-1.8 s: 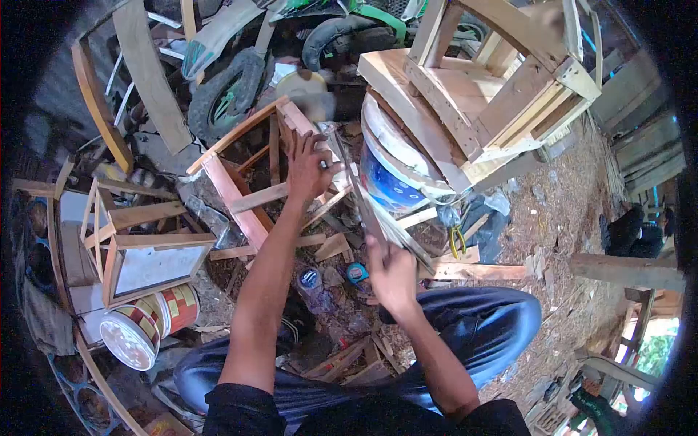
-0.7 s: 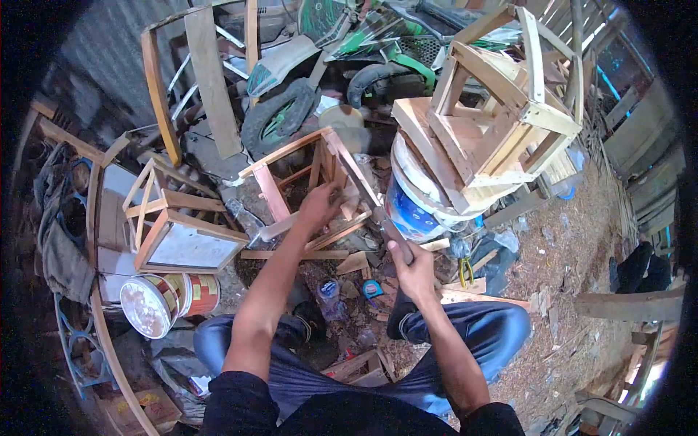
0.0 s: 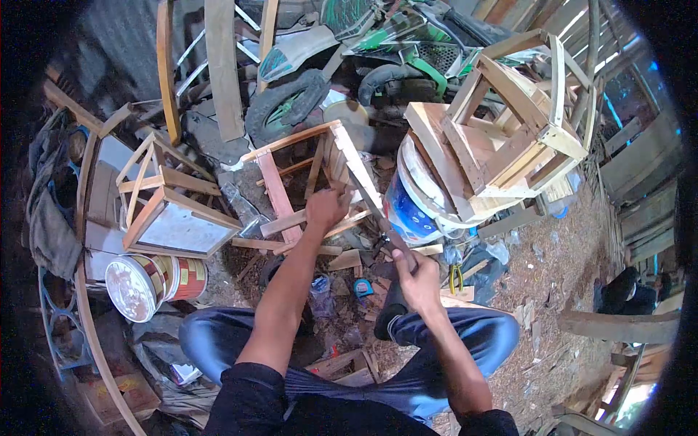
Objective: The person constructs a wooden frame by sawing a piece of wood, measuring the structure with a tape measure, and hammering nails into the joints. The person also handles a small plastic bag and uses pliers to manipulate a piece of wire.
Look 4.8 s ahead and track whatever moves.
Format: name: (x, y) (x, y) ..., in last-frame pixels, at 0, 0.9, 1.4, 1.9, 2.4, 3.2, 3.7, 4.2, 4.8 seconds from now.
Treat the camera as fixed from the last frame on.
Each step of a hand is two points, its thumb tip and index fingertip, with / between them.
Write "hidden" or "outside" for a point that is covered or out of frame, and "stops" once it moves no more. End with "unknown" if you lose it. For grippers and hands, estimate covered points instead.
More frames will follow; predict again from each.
hand saw: (380, 218) (391, 194) (413, 240) (402, 221) (407, 220) (381, 190) (397, 248) (387, 193) (394, 253)
flat wooden slat: (309, 215) (312, 213) (322, 214) (319, 210) (333, 207) stops
left hand: (351, 196)/(342, 192) (353, 202)/(342, 194) (360, 202)/(352, 192) (348, 200)/(339, 197) (366, 177)/(354, 158) (359, 170)/(343, 167) (360, 170)/(344, 163) (359, 170)/(345, 169) (362, 173)/(349, 164)
right hand: (398, 253)/(404, 249) (420, 200)/(421, 225) (424, 271)/(416, 287) (412, 251)/(410, 264) (419, 246)/(414, 260) (404, 221)/(395, 244) (421, 295)/(416, 313) (409, 225)/(399, 249) (415, 300)/(410, 309)

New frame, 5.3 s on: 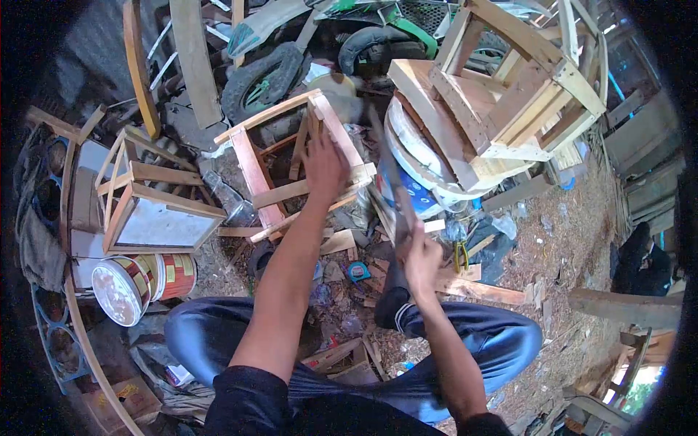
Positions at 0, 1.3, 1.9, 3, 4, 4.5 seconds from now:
hand saw: (395, 180) (397, 214) (396, 224) (397, 240) (390, 233) (397, 187)
flat wooden slat: (313, 184) (308, 178) (307, 179) (305, 185) (306, 179) (308, 168)
left hand: (345, 149)/(334, 135) (349, 154)/(335, 148) (360, 158)/(336, 162) (356, 179)/(343, 162) (334, 183)/(342, 164) (342, 172)/(340, 159)
right hand: (422, 223)/(407, 252) (430, 249)/(421, 278) (420, 267)/(421, 280) (424, 289)/(421, 283) (401, 282)/(410, 292) (404, 240)/(402, 249)

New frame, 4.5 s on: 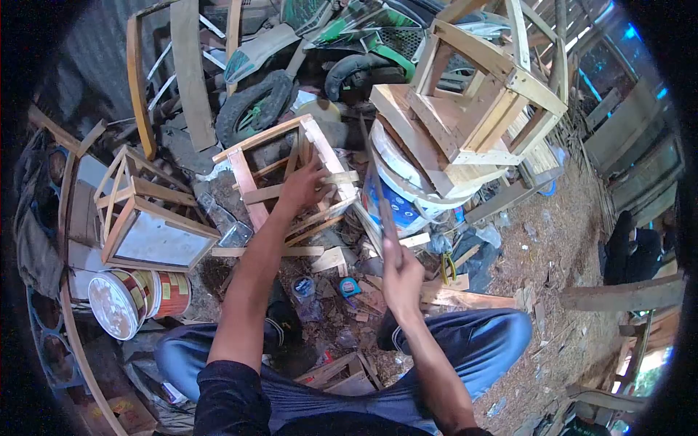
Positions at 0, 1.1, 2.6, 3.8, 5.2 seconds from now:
hand saw: (381, 198) (394, 247) (370, 210) (381, 246) (381, 246)
flat wooden slat: (300, 186) (303, 186) (296, 188) (304, 212) (303, 213)
left hand: (331, 190)/(328, 178) (328, 159)/(313, 178) (324, 155)/(310, 178) (317, 211)/(319, 200) (304, 124)/(302, 127)
right hand: (389, 243)/(388, 254) (423, 289)/(419, 300) (392, 226)/(388, 253) (347, 194)/(349, 190) (315, 124)/(315, 127)

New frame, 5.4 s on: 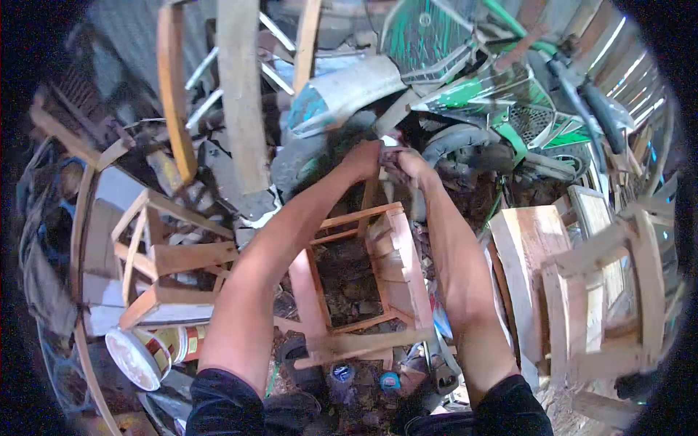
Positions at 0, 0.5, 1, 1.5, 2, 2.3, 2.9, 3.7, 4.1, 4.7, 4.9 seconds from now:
flat wooden slat: (369, 341) (369, 341) (369, 341) (368, 345) (369, 331) (372, 338) (368, 333) (368, 347) (370, 357) (373, 403) (373, 403)
flat wooden slat: (369, 198) (338, 250) (362, 293) (363, 301) stops
left hand: (380, 160)/(382, 149) (260, 246)/(256, 236) (300, 300)/(303, 297) (306, 329)/(294, 322) (309, 321)/(300, 314) (299, 326)/(281, 320) (293, 310)/(290, 312) (301, 339)/(298, 331) (301, 332)/(298, 329) (372, 389)/(372, 381) (385, 382)/(383, 374)
right hand: (390, 154)/(381, 154) (408, 258)/(405, 244) (427, 284)/(427, 270) (428, 324)/(429, 327) (430, 306)/(438, 305) (438, 317)/(438, 314) (435, 311)/(436, 308) (426, 297)/(428, 297) (428, 314)/(432, 310) (396, 372)/(396, 366) (390, 384)/(398, 372)

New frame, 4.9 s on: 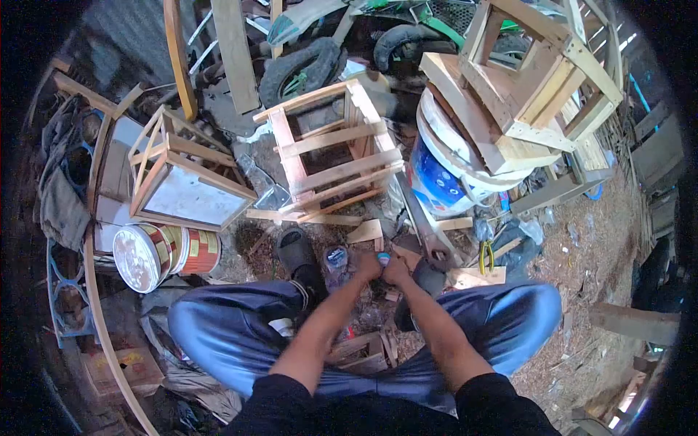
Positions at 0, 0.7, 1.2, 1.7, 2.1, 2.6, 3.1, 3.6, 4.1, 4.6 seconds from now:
blue and pink tape measure: (383, 259) (374, 184) (351, 158) (323, 163) (335, 183) (342, 192) (393, 163) (408, 170) (401, 164) (406, 169)
left hand: (380, 266)/(377, 260) (351, 160)/(353, 158) (340, 145)/(344, 145) (316, 153)/(318, 146) (325, 170)/(329, 166) (341, 187)/(341, 182) (278, 178)/(282, 177) (285, 182)/(284, 181) stops
right hand: (384, 267)/(391, 255) (373, 172)/(366, 159) (349, 169)/(353, 129) (331, 181)/(324, 143) (335, 192)/(338, 175) (342, 200)/(343, 162) (385, 170)/(397, 161) (401, 169)/(416, 168) (398, 164)/(404, 160) (402, 169)/(406, 166)

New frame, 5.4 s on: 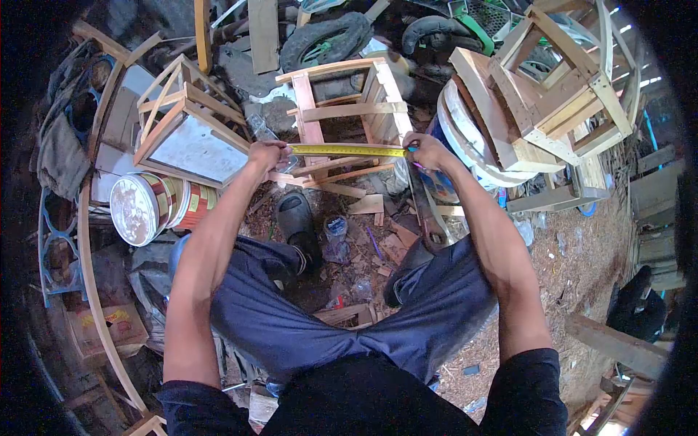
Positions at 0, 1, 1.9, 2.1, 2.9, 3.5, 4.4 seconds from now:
flat wooden slat: (347, 146) (349, 148) (347, 149) (346, 152) (340, 150) (344, 150) (365, 148)
blue and pink tape measure: (413, 154) (419, 160) (412, 153) (410, 144) (413, 180) (386, 228) (384, 234)
left hand: (288, 147)/(286, 146) (286, 147)/(286, 146) (290, 150)/(289, 146) (289, 148)/(287, 144) (400, 162)/(401, 153) (378, 222)/(382, 214) (332, 141)/(311, 122)
right hand: (408, 156)/(404, 152) (405, 147)/(426, 162) (402, 153)/(412, 148) (401, 147)/(416, 142) (416, 145)/(400, 164) (402, 211)/(400, 212) (414, 143)/(419, 137)

